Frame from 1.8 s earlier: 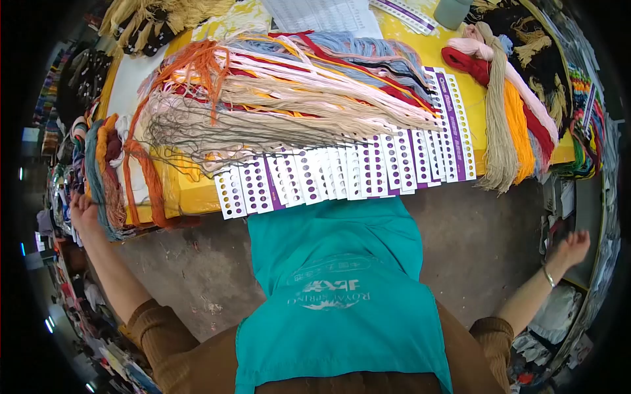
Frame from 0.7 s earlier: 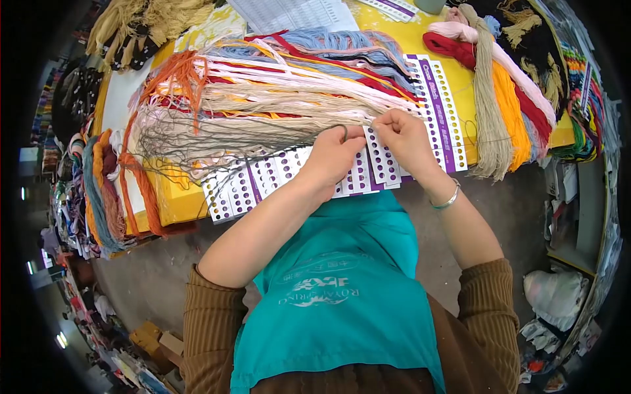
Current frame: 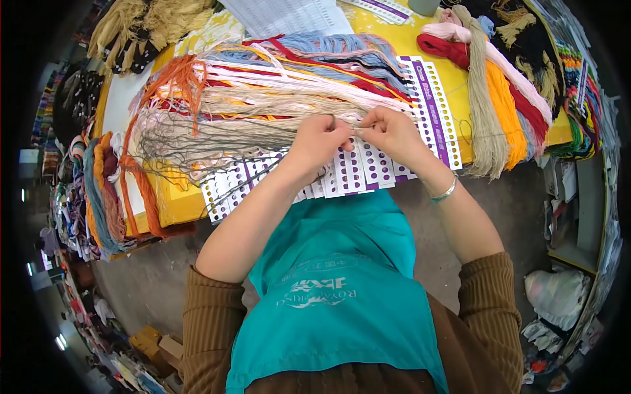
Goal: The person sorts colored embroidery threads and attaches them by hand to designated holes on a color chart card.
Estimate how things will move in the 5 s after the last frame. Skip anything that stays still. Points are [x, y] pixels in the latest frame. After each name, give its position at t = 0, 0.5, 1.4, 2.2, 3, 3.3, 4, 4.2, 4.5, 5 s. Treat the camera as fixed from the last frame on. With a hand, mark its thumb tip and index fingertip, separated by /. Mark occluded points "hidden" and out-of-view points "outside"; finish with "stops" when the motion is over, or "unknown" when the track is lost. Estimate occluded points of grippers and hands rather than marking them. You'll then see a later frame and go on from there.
bunch of dark gray embroidery threads: [330, 119] [301, 149] [260, 154] [205, 161] [238, 120] [324, 91] [303, 116] [330, 125] [331, 129] [319, 130]
left hand: [349, 130]/[351, 135] [372, 134]/[362, 144] [248, 129]/[278, 119] [190, 143]/[208, 145] [223, 87]/[255, 80] [389, 111]/[396, 107] [341, 128]/[341, 135] [366, 143]/[366, 147] [373, 147]/[374, 151] [343, 131]/[353, 137]
right hand: [364, 133]/[368, 132] [362, 119]/[365, 122] [345, 136]/[344, 130] [409, 150]/[408, 152] [466, 89]/[464, 83] [401, 101]/[401, 102] [536, 106]/[537, 116] [551, 97]/[560, 93] [377, 161]/[366, 112] [391, 130]/[391, 127]

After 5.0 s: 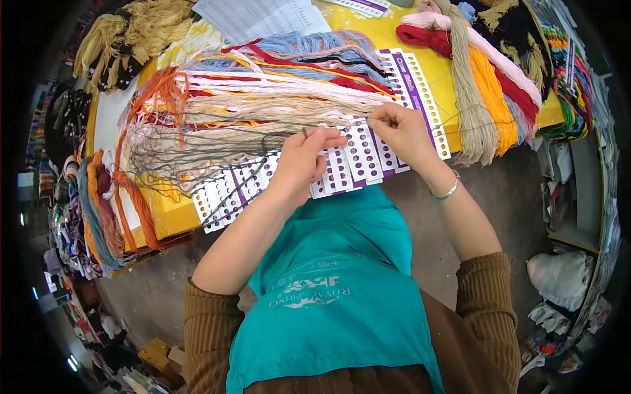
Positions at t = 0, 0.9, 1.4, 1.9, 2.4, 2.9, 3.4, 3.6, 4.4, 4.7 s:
bunch of dark gray embroidery threads: [300, 132] [328, 118] [328, 112] [214, 133] [226, 153] [272, 149] [223, 160] [109, 202] [335, 122] [349, 118]
left hand: [324, 131]/[336, 135] [354, 130]/[355, 132] [357, 122]/[363, 129] [211, 96]/[200, 112] [209, 130]/[239, 116] [254, 128]/[290, 116] [209, 137]/[222, 140] [95, 191]/[94, 195] [359, 130]/[366, 130] [373, 132]/[375, 129]
right hand: [374, 125]/[373, 122] [368, 129]/[369, 128] [359, 116]/[366, 118] [365, 120]/[365, 119] [348, 124]/[346, 119] [281, 146]/[276, 145] [394, 101]/[383, 103] [563, 137]/[562, 144] [386, 119]/[387, 121] [385, 120]/[388, 121]

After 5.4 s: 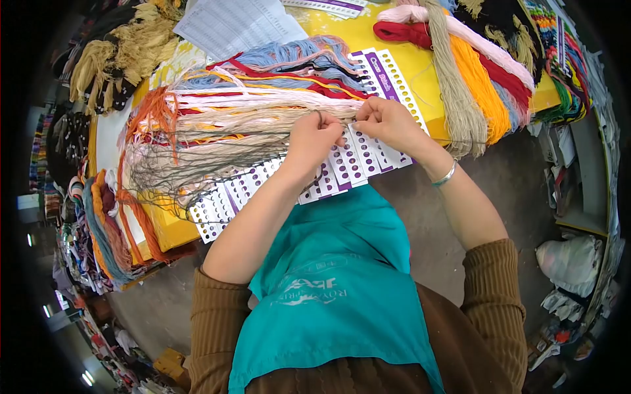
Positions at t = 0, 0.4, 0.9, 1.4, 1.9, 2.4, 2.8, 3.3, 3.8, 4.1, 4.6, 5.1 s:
bunch of dark gray embroidery threads: [317, 115] [303, 142] [160, 150] [241, 162] [253, 158] [263, 156] [274, 155] [272, 157] [267, 162] [257, 154] [249, 157] [101, 247]
left hand: [341, 126]/[343, 127] [356, 124]/[361, 131] [145, 121]/[143, 125] [217, 138]/[250, 123] [231, 143]/[267, 128] [255, 144]/[278, 133] [258, 144]/[291, 132] [258, 146]/[285, 133] [249, 147]/[276, 134] [238, 137]/[267, 125] [238, 147]/[265, 145] [85, 239]/[82, 235]
right hand: [359, 128]/[365, 124] [355, 113]/[361, 114] [361, 120]/[362, 115] [281, 151]/[283, 145] [260, 156]/[258, 158] [270, 155]/[268, 157] [285, 150]/[279, 151] [282, 153]/[277, 156] [307, 128]/[301, 130] [286, 141]/[285, 132] [307, 124]/[303, 128] [595, 110]/[595, 112]

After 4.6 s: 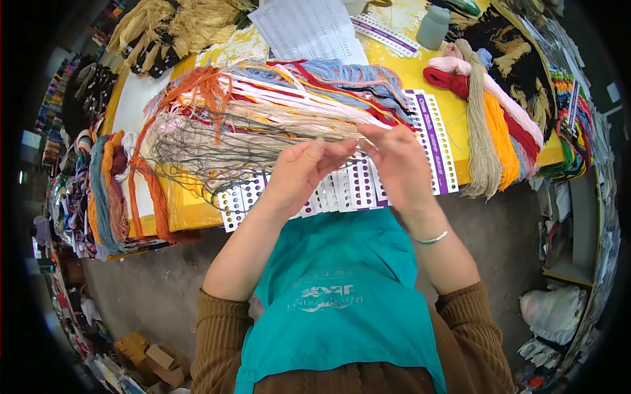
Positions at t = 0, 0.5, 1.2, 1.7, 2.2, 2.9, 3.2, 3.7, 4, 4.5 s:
bunch of dark gray embroidery threads: [325, 154] [102, 207] [341, 137] [377, 149] [392, 146] [392, 136] [381, 133] [371, 142] [284, 117] [289, 127]
left hand: [319, 142]/[342, 148] [87, 192]/[86, 187] [361, 137]/[373, 136] [402, 147]/[407, 153] [417, 156]/[413, 153] [408, 150]/[411, 155] [404, 145]/[405, 148] [416, 151]/[414, 155] [291, 84]/[280, 97] [284, 113]/[307, 108]
right hand: [389, 139]/[385, 141] [593, 166]/[592, 168] [420, 152]/[414, 133] [420, 149]/[420, 148] [422, 150]/[422, 148] [418, 151]/[417, 150] [411, 152]/[415, 151] [416, 139]/[416, 139] [416, 145]/[414, 142] [409, 145]/[410, 140]

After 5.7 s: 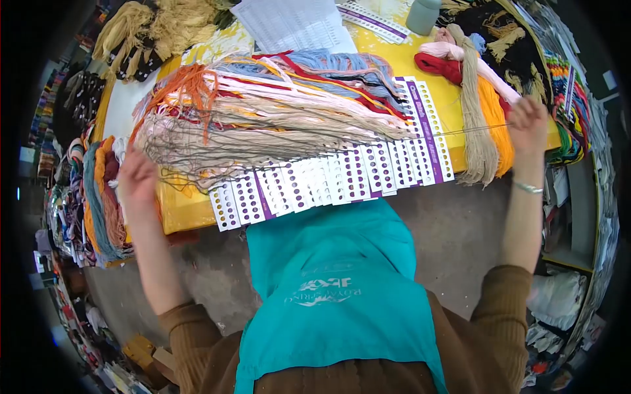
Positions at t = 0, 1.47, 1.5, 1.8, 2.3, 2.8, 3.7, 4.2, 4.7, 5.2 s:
bunch of dark gray embroidery threads: [143, 169] [350, 109] [347, 107] [327, 107] [388, 143] [384, 147] [393, 138] [394, 133] [393, 133] [364, 123]
left hand: [130, 151]/[130, 146] [380, 112]/[388, 120] [374, 110]/[382, 118] [349, 104]/[355, 111] [414, 154]/[415, 157] [410, 151]/[411, 157] [420, 158]/[415, 147] [413, 141]/[414, 145] [414, 144]/[417, 151] [378, 114]/[370, 119]
right hand: [531, 97]/[532, 107] [426, 140]/[425, 146] [429, 145]/[430, 152] [519, 124]/[518, 131] [529, 110]/[527, 93] [420, 159]/[419, 153] [424, 136]/[422, 134] [421, 143]/[419, 143] [409, 142]/[415, 138] [417, 137]/[415, 134]

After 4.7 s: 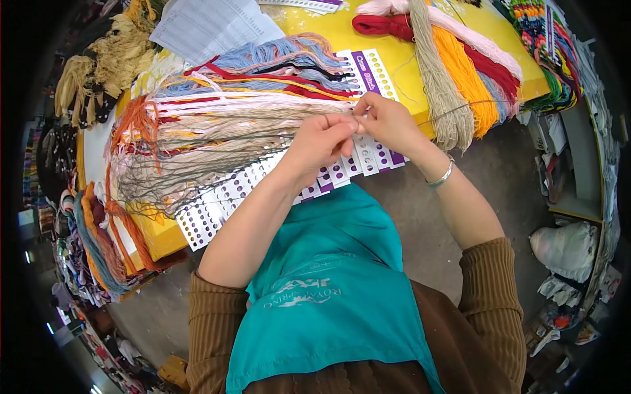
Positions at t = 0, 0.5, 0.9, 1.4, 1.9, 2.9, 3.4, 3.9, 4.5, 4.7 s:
bunch of dark gray embroidery threads: [323, 119] [288, 117] [168, 147] [227, 141] [167, 142] hidden hidden hidden hidden hidden
left hand: [351, 126]/[357, 132] [302, 101]/[293, 110] [153, 131]/[159, 121] [202, 128]/[223, 108] [160, 119]/[174, 112] [352, 118]/[359, 121] [366, 123]/[369, 119] [360, 117]/[364, 122] [374, 116]/[371, 127] [340, 98]/[331, 107]
right hand: [352, 122]/[361, 115] [359, 115]/[360, 110] [361, 119]/[360, 113] [244, 141]/[241, 138] unknown

